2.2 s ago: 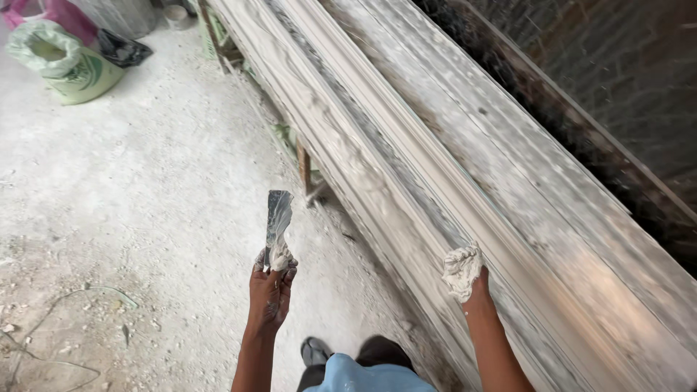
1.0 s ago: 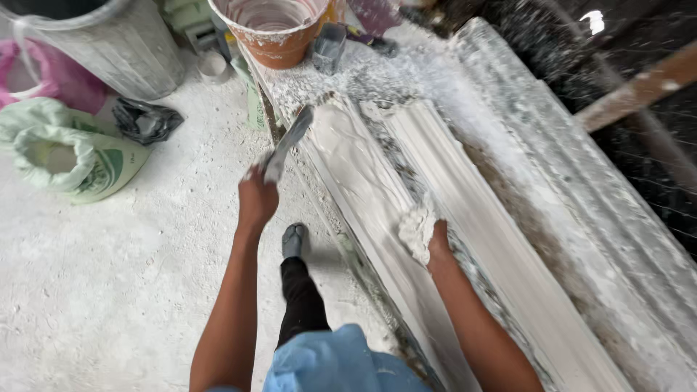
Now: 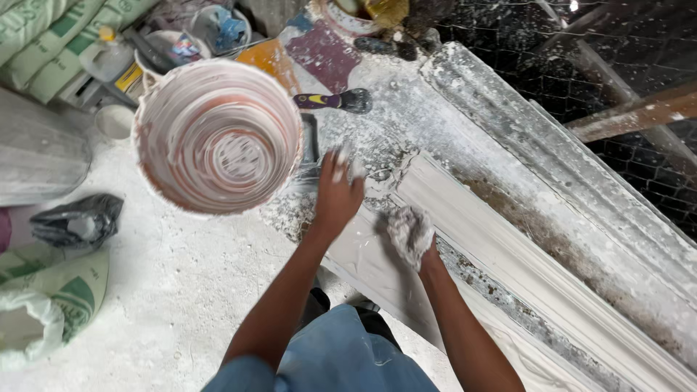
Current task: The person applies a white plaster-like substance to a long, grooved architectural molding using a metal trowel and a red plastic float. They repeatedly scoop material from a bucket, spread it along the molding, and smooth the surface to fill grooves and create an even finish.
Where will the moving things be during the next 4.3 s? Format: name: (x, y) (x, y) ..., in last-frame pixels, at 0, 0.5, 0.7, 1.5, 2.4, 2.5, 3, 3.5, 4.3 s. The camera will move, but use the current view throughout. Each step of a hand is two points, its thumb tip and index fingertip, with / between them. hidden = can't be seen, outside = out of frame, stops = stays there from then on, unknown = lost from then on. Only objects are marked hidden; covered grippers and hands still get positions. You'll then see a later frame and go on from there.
dark red plastic float: (323, 54) (327, 42) (322, 43) (342, 22) (232, 284) (231, 285) (310, 238) (329, 225) (268, 237)
left hand: (358, 178)/(343, 159) (353, 66)/(340, 52) (346, 74)/(343, 50) (312, 20)/outside (247, 278)/(254, 277) (252, 282)/(259, 277) (334, 240)/(326, 233) (356, 234)/(350, 226) (276, 252)/(277, 239)
right hand: (415, 208)/(406, 216) (483, 262)/(469, 270) (490, 271)/(476, 273) (464, 247)/(453, 252) (311, 222)/(308, 215) (307, 218)/(305, 211) (367, 254)/(353, 241) (372, 255)/(365, 244) (316, 210)/(315, 205)

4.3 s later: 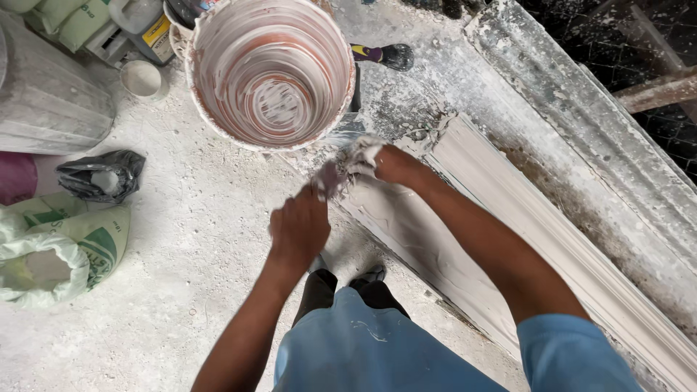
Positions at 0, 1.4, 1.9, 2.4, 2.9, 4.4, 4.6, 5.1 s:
dark red plastic float: (326, 183) (394, 186) (403, 185) (480, 277) outside outside outside outside
left hand: (313, 206)/(313, 194) (407, 204)/(394, 202) (412, 201)/(399, 196) (486, 300)/(474, 289) outside outside outside outside
right hand: (350, 171)/(348, 166) (379, 222)/(382, 207) (380, 226)/(385, 212) (436, 304)/(443, 290) (553, 391)/(557, 373) outside outside outside

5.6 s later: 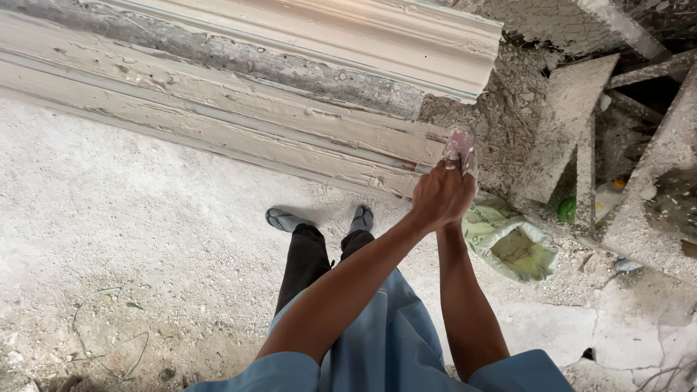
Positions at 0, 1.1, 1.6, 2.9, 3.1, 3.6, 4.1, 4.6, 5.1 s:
dark red plastic float: (458, 155) (249, 149) (205, 159) (149, 176) (137, 177) (116, 176) (43, 185) outside outside
left hand: (465, 179)/(453, 192) (233, 145)/(253, 134) (189, 156)/(211, 146) (145, 189)/(157, 184) (130, 190)/(149, 191) (111, 191)/(127, 191) (40, 201)/(58, 198) outside outside
right hand: (437, 173)/(459, 158) (363, 149)/(363, 140) (298, 126)/(289, 117) (312, 151)/(312, 148) (301, 135)/(308, 134) (317, 132)/(328, 132) (183, 105)/(195, 103) (90, 88)/(101, 87) outside

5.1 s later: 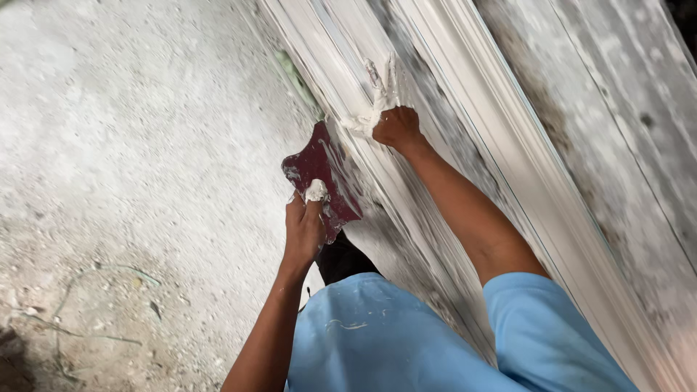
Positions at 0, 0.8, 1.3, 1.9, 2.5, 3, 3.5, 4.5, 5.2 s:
dark red plastic float: (322, 182) outside outside outside outside outside outside outside outside
left hand: (316, 188)/(323, 203) outside outside outside outside outside outside outside outside
right hand: (384, 125)/(388, 129) outside outside outside outside outside outside outside outside

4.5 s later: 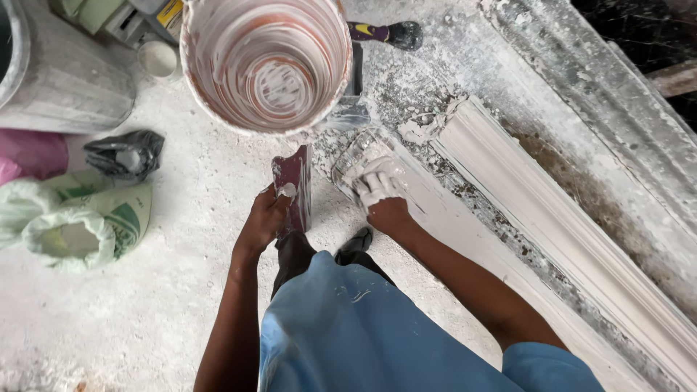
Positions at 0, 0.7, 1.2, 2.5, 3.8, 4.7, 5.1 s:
dark red plastic float: (292, 188) (274, 163) (272, 158) (367, 158) (349, 170) (365, 152) (391, 170)
left hand: (290, 193)/(296, 196) (269, 170)/(281, 168) (267, 169)/(278, 162) (379, 188)/(370, 159) (373, 188)/(363, 163) (384, 174)/(368, 148) (412, 192)/(390, 165)
right hand: (361, 195)/(359, 181) (331, 184)/(341, 158) (337, 175)/(353, 145) (379, 187)/(382, 178) (349, 133)/(347, 135) (374, 199)/(377, 188) (383, 211)/(387, 193)

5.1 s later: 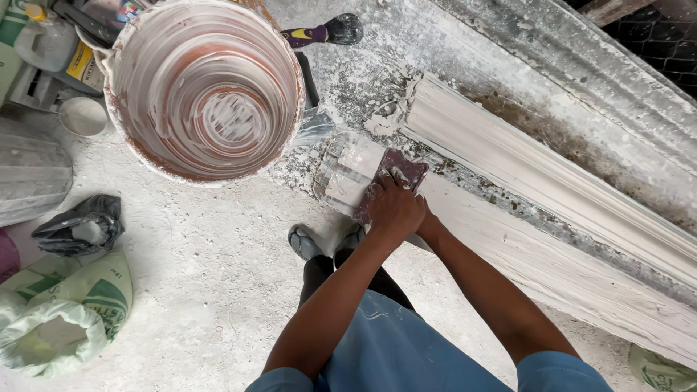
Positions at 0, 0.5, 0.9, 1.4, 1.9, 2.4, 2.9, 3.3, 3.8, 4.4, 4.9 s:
dark red plastic float: (393, 180) (403, 176) (452, 205) (600, 263) (694, 309) outside outside outside outside outside outside
left hand: (421, 196)/(390, 174) (428, 193)/(400, 180) (478, 224)/(448, 211) (620, 284)/(587, 275) outside/(676, 313) outside outside outside outside outside outside
right hand: (389, 212)/(387, 194) (390, 215)/(386, 190) (429, 238)/(424, 217) (538, 287)/(532, 269) (620, 322)/(612, 296) (681, 337)/(675, 317) outside outside outside outside outside

